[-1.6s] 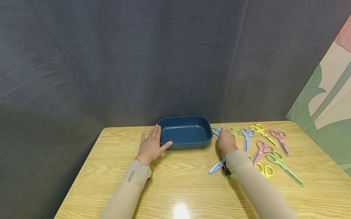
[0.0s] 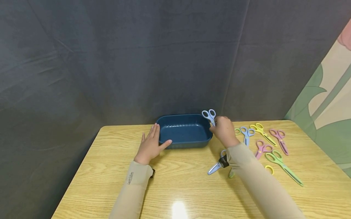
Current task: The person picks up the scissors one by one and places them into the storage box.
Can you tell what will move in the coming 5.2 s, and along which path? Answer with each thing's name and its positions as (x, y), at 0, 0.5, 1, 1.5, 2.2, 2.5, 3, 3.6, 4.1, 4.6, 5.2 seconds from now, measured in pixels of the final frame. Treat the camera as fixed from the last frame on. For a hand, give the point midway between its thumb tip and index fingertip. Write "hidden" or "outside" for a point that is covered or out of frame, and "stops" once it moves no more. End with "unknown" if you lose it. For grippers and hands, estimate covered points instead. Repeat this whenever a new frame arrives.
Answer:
small light blue scissors: (212, 119) (198, 119) (193, 123) (191, 126) (192, 130) (192, 132) stops
right hand: (219, 129) (206, 127) (202, 131) (200, 133) (199, 136) (200, 137) (201, 137) (201, 135) (200, 136) (199, 132) (201, 129)

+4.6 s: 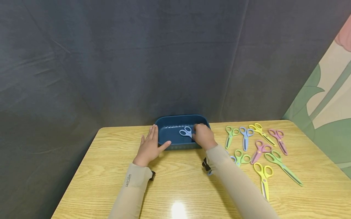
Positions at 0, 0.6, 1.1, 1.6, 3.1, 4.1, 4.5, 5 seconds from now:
small light green scissors: (230, 136) (230, 136) (230, 136) hidden (231, 134) (229, 132) (228, 131) (227, 129)
right hand: (198, 133) (200, 129) (215, 127) (228, 129) (233, 144) (234, 139) (234, 138) (233, 135)

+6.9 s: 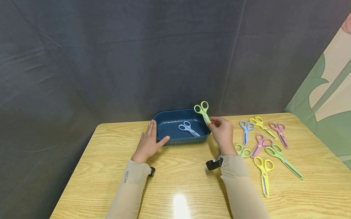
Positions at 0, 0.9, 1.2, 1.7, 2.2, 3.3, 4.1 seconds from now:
small light green scissors: (205, 114) (195, 118) (194, 120) (194, 123) stops
right hand: (213, 121) (205, 124) (204, 125) (204, 126) (203, 127) stops

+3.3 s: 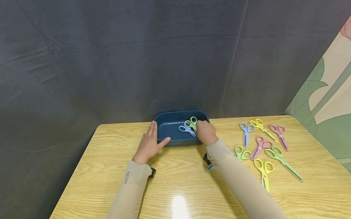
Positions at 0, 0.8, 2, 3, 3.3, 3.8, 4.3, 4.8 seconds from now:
right hand: (203, 129) (202, 129) (201, 130) (200, 127) (206, 127) (221, 124) (232, 125) (243, 129)

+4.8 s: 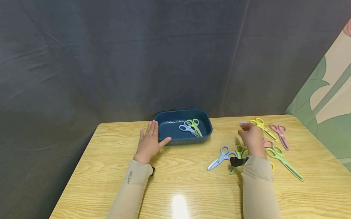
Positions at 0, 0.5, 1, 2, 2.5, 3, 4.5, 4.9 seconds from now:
light blue scissors: (244, 125) (244, 125) (247, 132) (245, 130) (244, 129) (243, 129) (236, 119) (232, 116)
right hand: (244, 128) (249, 134) (251, 138) (250, 139) (251, 137) (250, 137) (243, 127) (238, 124)

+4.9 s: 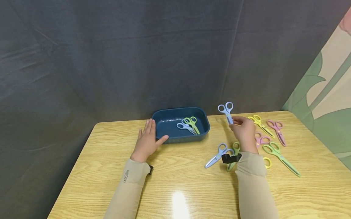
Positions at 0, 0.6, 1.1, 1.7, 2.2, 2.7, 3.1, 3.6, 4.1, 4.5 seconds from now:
light blue scissors: (228, 114) (217, 112) (209, 113) (200, 114) (193, 116) (189, 118) (184, 120) (183, 123) (182, 125) (181, 126)
right hand: (235, 122) (226, 121) (218, 121) (210, 121) (204, 123) (199, 125) (195, 126) (194, 127) (193, 129) (192, 131)

